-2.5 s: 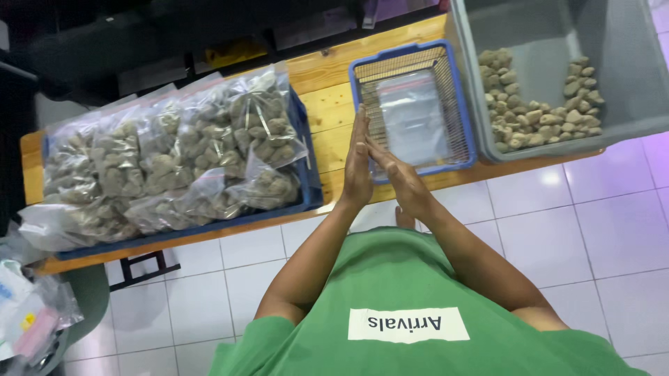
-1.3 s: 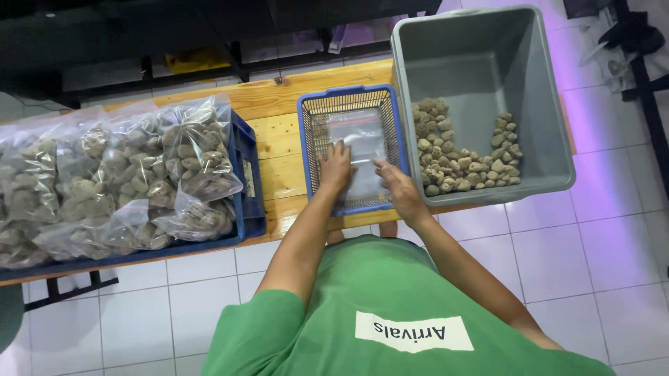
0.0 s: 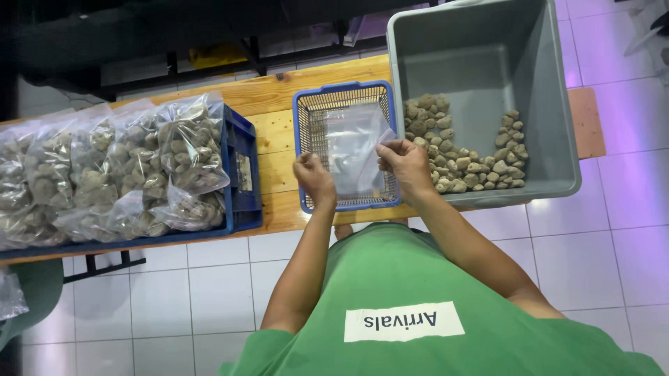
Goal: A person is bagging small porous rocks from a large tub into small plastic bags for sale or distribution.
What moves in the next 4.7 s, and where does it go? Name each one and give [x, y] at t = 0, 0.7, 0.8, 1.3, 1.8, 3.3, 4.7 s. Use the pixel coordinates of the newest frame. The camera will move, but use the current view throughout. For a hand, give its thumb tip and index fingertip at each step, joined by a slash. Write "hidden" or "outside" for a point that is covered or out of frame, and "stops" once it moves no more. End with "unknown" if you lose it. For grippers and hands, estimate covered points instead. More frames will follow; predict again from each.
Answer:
clear zip plastic bag: [370, 159] [362, 172] [362, 172] [359, 175] [358, 178] [348, 168] [439, 146]
left hand: [317, 154]/[311, 154] [358, 165]/[355, 166] [357, 163]/[357, 167] [368, 172]/[353, 157] [362, 175]/[360, 183] [344, 174]/[338, 174] [434, 163]/[402, 110]
right hand: [376, 147]/[382, 146] [357, 159]/[363, 162] [357, 158]/[363, 160] [360, 157]/[360, 163] [360, 167]/[364, 177] [359, 193]/[346, 167] [425, 134]/[422, 129]

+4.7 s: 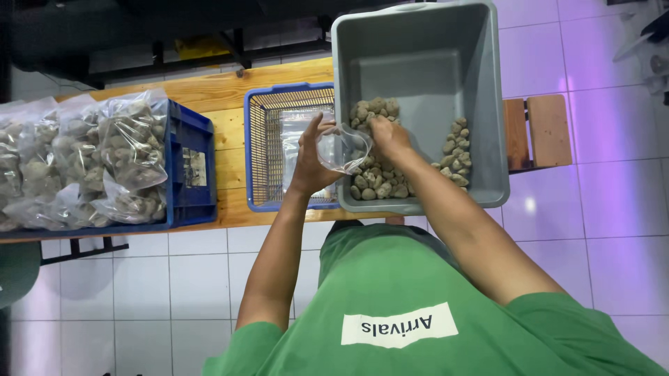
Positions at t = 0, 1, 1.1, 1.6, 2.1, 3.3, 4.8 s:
clear zip plastic bag: [343, 149] [350, 117] [357, 117] [390, 137] [397, 140] [379, 145] [364, 120]
handful of porous rocks: [378, 121] [345, 119] [354, 121] hidden hidden hidden hidden
left hand: [357, 165]/[319, 112] [379, 137]/[322, 75] [389, 138]/[330, 75] [372, 134]/[363, 113] [398, 157]/[388, 118] [395, 160]/[370, 103] [386, 140]/[373, 102]
right hand: [374, 134]/[373, 129] [350, 128]/[353, 109] [377, 119]/[378, 99] [409, 105]/[407, 104] [410, 132]/[415, 132] [383, 129]/[378, 116] [374, 127]/[370, 114]

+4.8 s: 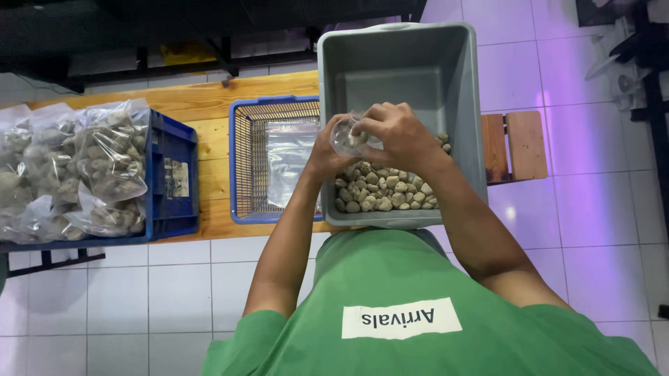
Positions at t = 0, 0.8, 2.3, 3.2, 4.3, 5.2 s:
clear zip plastic bag: [350, 137] [359, 127] [359, 128] [352, 135] [363, 129] [363, 132]
left hand: [371, 156]/[359, 120] [372, 151]/[353, 106] [372, 151]/[350, 105] [370, 140]/[360, 118] [370, 149]/[355, 115] [370, 150]/[354, 116]
right hand: [360, 145]/[356, 132] [376, 120]/[380, 107] [373, 117]/[372, 94] [348, 126]/[345, 116] [380, 89]/[382, 80] [395, 109]/[394, 90]

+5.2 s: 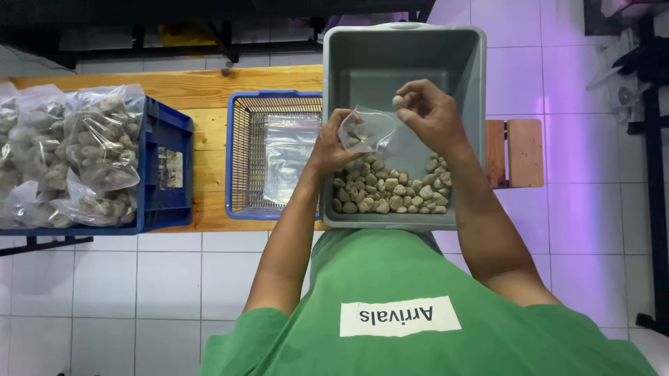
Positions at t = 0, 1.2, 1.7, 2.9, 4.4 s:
clear zip plastic bag: [366, 133] [364, 133] [364, 130] [362, 131] [405, 135]
left hand: [372, 152]/[357, 116] [372, 148]/[357, 113] [370, 147]/[357, 115] [369, 147]/[355, 115] [396, 127]/[382, 109]
right hand: [401, 112]/[401, 93] [397, 113]/[402, 92] [391, 126]/[392, 116] [376, 138]/[374, 129] [431, 122]/[427, 112]

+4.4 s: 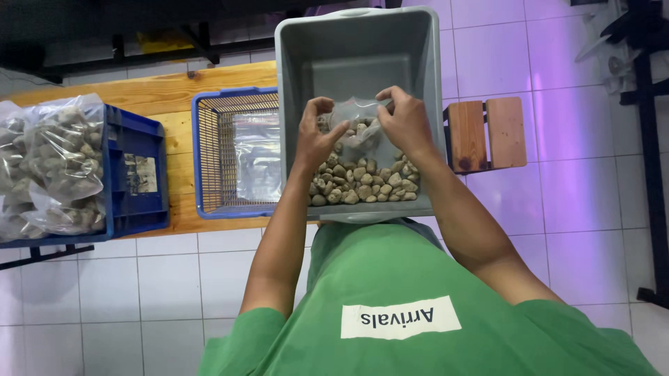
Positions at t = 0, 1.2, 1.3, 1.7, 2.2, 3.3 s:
clear zip plastic bag: [356, 125] [350, 122] [347, 119] stops
left hand: [345, 118]/[330, 101] [332, 123]/[342, 95] [331, 122]/[340, 93] [324, 123]/[337, 93] [325, 121]/[340, 89] [325, 118]/[335, 98]
right hand: [381, 110]/[377, 100] [391, 117]/[396, 111] [402, 122]/[404, 123] [399, 126]/[404, 119] [348, 96]/[355, 73] [367, 84]/[369, 79]

